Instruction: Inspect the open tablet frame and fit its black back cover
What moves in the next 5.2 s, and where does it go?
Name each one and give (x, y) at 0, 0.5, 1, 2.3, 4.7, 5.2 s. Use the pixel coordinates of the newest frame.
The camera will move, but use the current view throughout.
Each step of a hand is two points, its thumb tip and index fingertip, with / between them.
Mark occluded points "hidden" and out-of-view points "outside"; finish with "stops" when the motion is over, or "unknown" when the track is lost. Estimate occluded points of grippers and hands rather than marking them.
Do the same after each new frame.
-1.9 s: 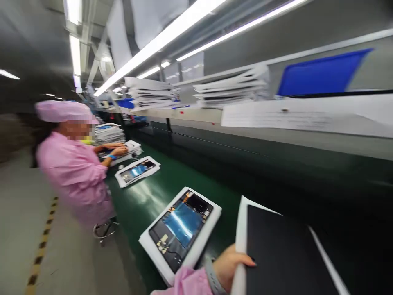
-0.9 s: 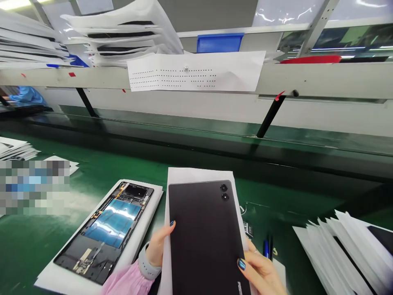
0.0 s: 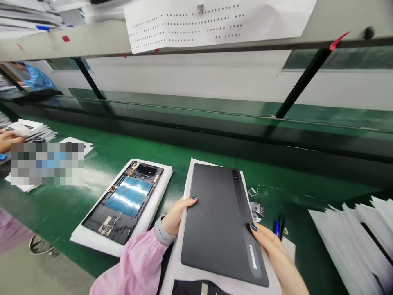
black tablet housing with blue inner panel: (220, 217) (220, 213) (223, 213) (255, 243) (215, 213) (226, 215)
white foam sheet: (217, 220) (218, 219) (223, 222) (255, 236) (212, 212) (219, 217)
left hand: (199, 200)/(206, 199) (193, 198)/(204, 201) (196, 200)/(204, 204) (203, 241)/(214, 213) (192, 195)/(198, 196) (195, 204)/(208, 206)
right hand: (250, 223)/(241, 219) (260, 223)/(257, 226) (262, 218)/(243, 220) unknown

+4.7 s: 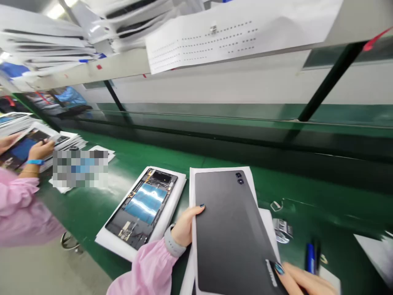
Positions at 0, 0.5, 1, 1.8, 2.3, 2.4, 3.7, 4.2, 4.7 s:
black tablet housing with blue inner panel: (232, 229) (245, 234) (232, 223) (241, 236) (240, 235) (242, 238) (237, 244) stops
white foam sheet: (228, 228) (237, 235) (224, 238) (237, 245) (236, 245) (237, 245) (236, 251) (236, 250) (234, 247)
left hand: (206, 207)/(213, 209) (210, 218)/(224, 220) (201, 206)/(229, 220) (208, 218)/(213, 221) (207, 217)/(209, 221) (208, 217)/(212, 222) (203, 207)/(218, 210) stops

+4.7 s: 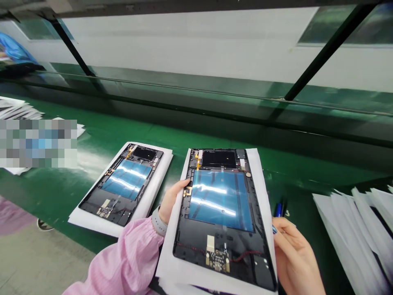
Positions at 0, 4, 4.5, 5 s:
black tablet housing with blue inner panel: (221, 206) (225, 224) (220, 223) (218, 224)
white foam sheet: (220, 211) (223, 224) (219, 224) (217, 226)
right hand: (269, 228)/(266, 228) (265, 228)/(255, 207) (251, 218)/(246, 214) (247, 219)/(244, 203)

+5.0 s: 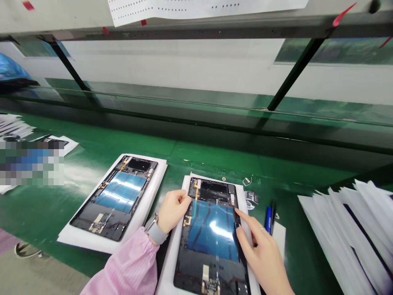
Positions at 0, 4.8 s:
black tablet housing with blue inner panel: (212, 232) (217, 211)
white foam sheet: (212, 234) (213, 212)
left hand: (187, 198)/(178, 205) (183, 188)/(202, 193)

